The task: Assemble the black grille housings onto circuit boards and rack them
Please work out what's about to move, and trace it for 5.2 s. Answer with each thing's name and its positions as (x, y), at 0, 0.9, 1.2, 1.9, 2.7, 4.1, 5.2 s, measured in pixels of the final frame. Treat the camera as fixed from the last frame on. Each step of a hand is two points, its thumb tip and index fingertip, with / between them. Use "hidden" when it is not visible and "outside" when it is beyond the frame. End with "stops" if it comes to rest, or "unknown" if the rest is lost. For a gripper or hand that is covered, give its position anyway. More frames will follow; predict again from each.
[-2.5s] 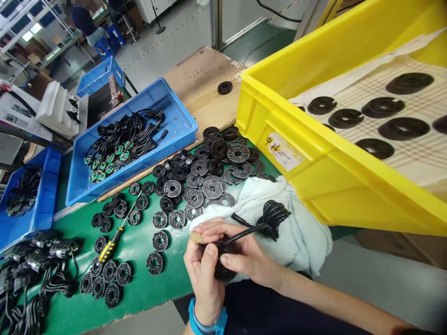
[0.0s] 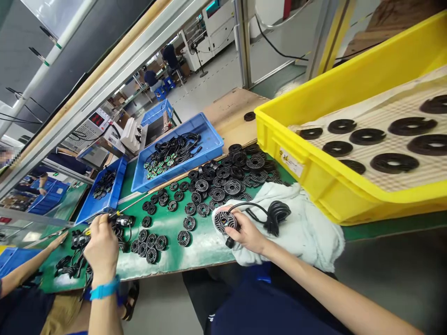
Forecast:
yellow and black screwdriver: (105, 220) (197, 237) (188, 223) (204, 213) (210, 215) (206, 211) (145, 206)
left hand: (111, 225)/(109, 215) (200, 244)/(197, 226) (195, 237)/(188, 219) (197, 230)/(203, 211) (202, 225)/(208, 208) (202, 225)/(203, 205) (145, 208)/(144, 201)

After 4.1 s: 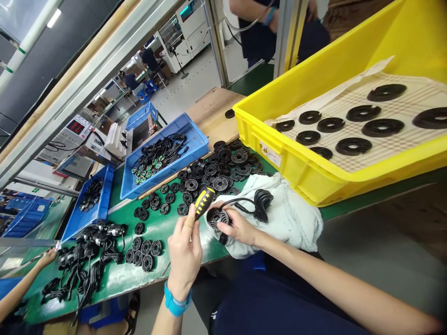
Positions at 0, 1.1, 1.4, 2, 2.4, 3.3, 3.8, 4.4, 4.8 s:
black cylindrical housing with coiled cord: (218, 220) (222, 222) (222, 222) (218, 221) (218, 220) (216, 219) (171, 256) outside outside
yellow and black screwdriver: (198, 210) (136, 213) (138, 209) (147, 213) stops
left hand: (194, 226)/(193, 205) (136, 215)/(134, 208) (142, 208)/(136, 208) (215, 218)/(210, 204) (215, 218)/(209, 202) (209, 212)/(205, 195) (179, 263)/(178, 229) outside outside
right hand: (216, 223)/(209, 211) (217, 221)/(211, 213) (217, 221)/(210, 215) (220, 221)/(209, 216) (219, 219)/(209, 216) (214, 209)/(207, 208) (181, 250)/(167, 231) outside outside

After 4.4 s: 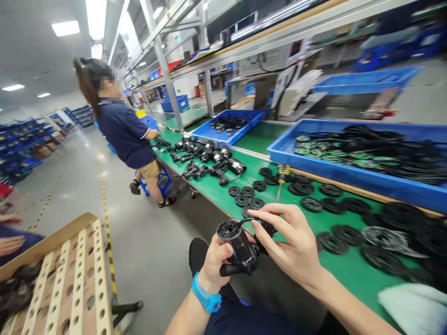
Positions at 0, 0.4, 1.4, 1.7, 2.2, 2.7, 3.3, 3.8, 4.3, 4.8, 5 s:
black cylindrical housing with coiled cord: (235, 244) (184, 227) (39, 332) outside outside outside outside outside outside outside outside
left hand: (231, 244)/(244, 229) (192, 228)/(177, 217) (30, 334)/outside outside outside outside outside outside outside outside outside
right hand: (255, 222)/(250, 215) (181, 209)/(183, 213) (67, 312)/(76, 289) outside outside outside outside outside outside outside outside

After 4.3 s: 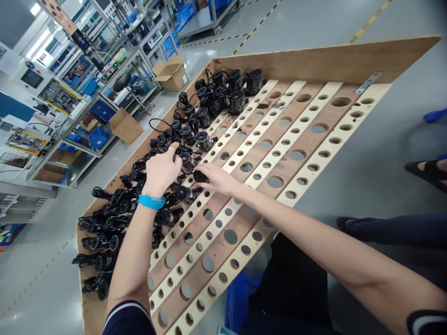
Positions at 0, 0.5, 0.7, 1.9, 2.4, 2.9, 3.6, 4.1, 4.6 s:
black cylindrical housing with coiled cord: (200, 176) (201, 167) (201, 167) (203, 166) (203, 166) (203, 166) (214, 168) hidden hidden
left hand: (177, 156)/(177, 143) (174, 163)/(177, 172) (176, 157)/(173, 168) (186, 164)/(181, 171) (189, 165)/(180, 171) (190, 173)/(181, 177) (209, 176)/(207, 165) (364, 261)/(369, 236) unknown
right hand: (197, 183)/(191, 171) (199, 176)/(191, 166) (199, 175)/(191, 164) (186, 180)/(184, 173) (182, 187)/(184, 181) (195, 184)/(190, 179) (218, 166)/(211, 166) unknown

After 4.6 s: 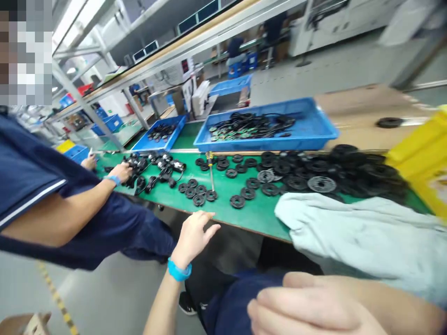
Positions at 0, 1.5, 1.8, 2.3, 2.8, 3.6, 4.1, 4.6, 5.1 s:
open black housing with green circuit board and cord: hidden (143, 138) (205, 163) (324, 204) (341, 204) (327, 204) (334, 220) (319, 202) (323, 205)
left hand: (216, 226)/(214, 216) (158, 142)/(149, 129) (217, 176)/(220, 150) (328, 221)/(349, 198) (310, 199)/(300, 212) (383, 183)/(348, 186) outside/(424, 220) (338, 223)/(316, 185) (332, 218)/(327, 194)

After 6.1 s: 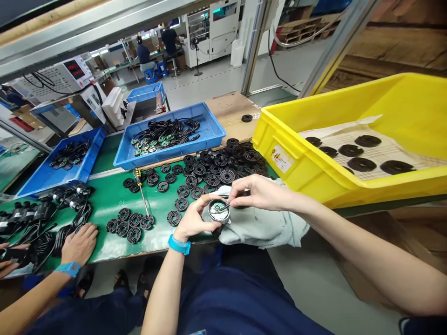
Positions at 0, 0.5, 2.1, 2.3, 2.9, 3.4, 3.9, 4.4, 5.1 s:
round black grille cover: (174, 218) (174, 218) (174, 218) (174, 218) (174, 218) (174, 218) (174, 218) (173, 221) (221, 212)
left hand: (222, 225)/(221, 199) (237, 229)/(233, 201) (226, 202)/(219, 197) unknown
right hand: (229, 203)/(230, 205) (238, 199)/(238, 206) (231, 202)/(231, 204) (229, 200)/(232, 202) (235, 200)/(237, 205) stops

